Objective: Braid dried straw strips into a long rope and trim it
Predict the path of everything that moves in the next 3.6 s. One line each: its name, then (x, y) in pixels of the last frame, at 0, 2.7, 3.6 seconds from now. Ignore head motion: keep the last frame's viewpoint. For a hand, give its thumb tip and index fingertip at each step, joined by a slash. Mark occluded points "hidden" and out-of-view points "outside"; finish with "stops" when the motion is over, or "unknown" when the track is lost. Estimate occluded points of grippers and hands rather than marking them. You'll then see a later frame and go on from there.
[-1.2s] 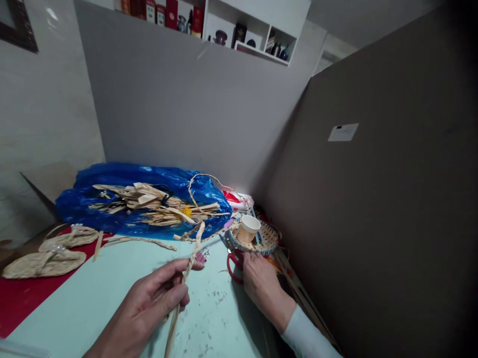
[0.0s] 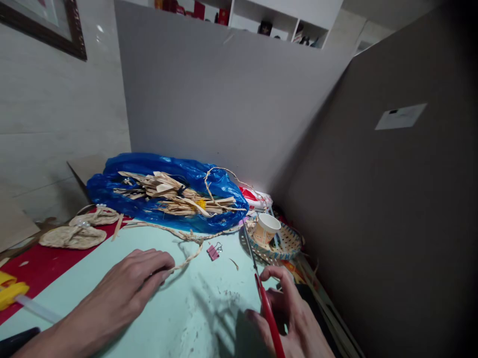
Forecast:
braided straw rope: (187, 261) (225, 289) (228, 279)
red-handled scissors: (258, 281) (250, 311) (283, 295)
left hand: (178, 272)/(177, 277) (239, 286)/(235, 277) (241, 292)/(235, 256)
right hand: (250, 309)/(257, 285) (258, 335)/(251, 317) (266, 294)/(268, 290)

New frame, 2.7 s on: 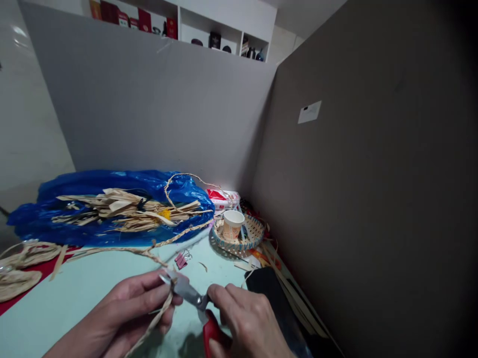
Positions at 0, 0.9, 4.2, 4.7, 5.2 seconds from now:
braided straw rope: (170, 293) (172, 282) (193, 311) (192, 326) (194, 324)
red-handled scissors: (203, 307) (232, 282) (228, 285) (229, 285) (221, 288)
left hand: (182, 286)/(184, 278) (177, 291)/(186, 258) unknown
right hand: (216, 328)/(209, 313) (217, 286)/(222, 282) (207, 310)/(207, 294) (207, 327)/(218, 288) (199, 317)/(206, 293)

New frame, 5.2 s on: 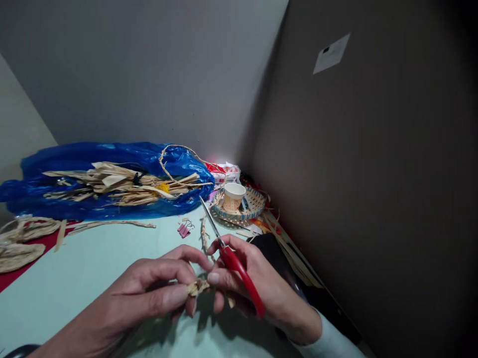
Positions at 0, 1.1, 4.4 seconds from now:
braided straw rope: (200, 284) (180, 247) (210, 263)
red-handled scissors: (226, 252) (211, 272) (243, 243)
left hand: (194, 282)/(190, 315) (169, 254)/(185, 262) unknown
right hand: (205, 278)/(211, 256) (198, 310)/(204, 273) (208, 270)/(229, 237)

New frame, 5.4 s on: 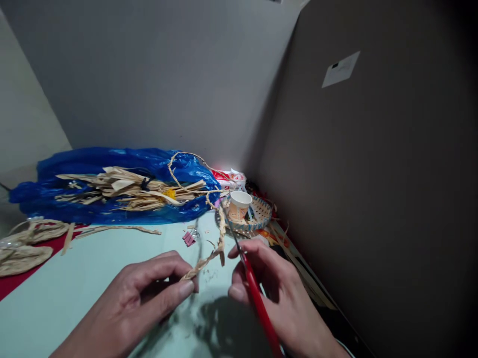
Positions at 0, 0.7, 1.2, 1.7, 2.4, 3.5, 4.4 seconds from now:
braided straw rope: (205, 264) (200, 254) (198, 252) (196, 251) (213, 270) (224, 285) (196, 251)
red-handled scissors: (244, 260) (221, 285) (221, 284) (221, 284) (253, 250) (256, 254) (219, 281)
left hand: (198, 277)/(194, 302) (181, 273)/(191, 265) unknown
right hand: (222, 291)/(229, 264) (225, 313)/(221, 289) (229, 308)/(219, 268) (228, 304)/(220, 268) (227, 265)/(238, 248) (232, 267)/(242, 247) (238, 304)/(223, 282)

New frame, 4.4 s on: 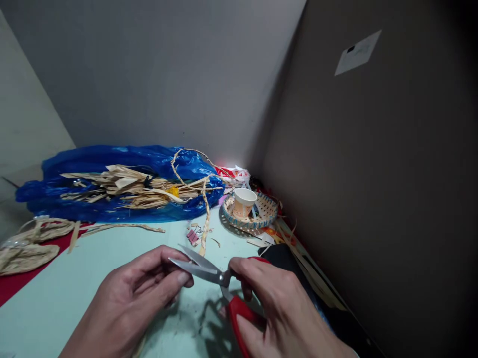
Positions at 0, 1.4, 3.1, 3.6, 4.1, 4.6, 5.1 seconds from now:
braided straw rope: (201, 253) (200, 257) hidden hidden hidden (201, 265) (199, 266)
red-handled scissors: (226, 283) (237, 272) (230, 285) (234, 288) (239, 272) (245, 263) (241, 267)
right hand: (246, 308)/(230, 285) (246, 291)/(236, 283) (241, 297)/(234, 259) (245, 289)/(237, 265) (253, 283)/(240, 264) (256, 276)/(244, 267) (254, 281)/(241, 268)

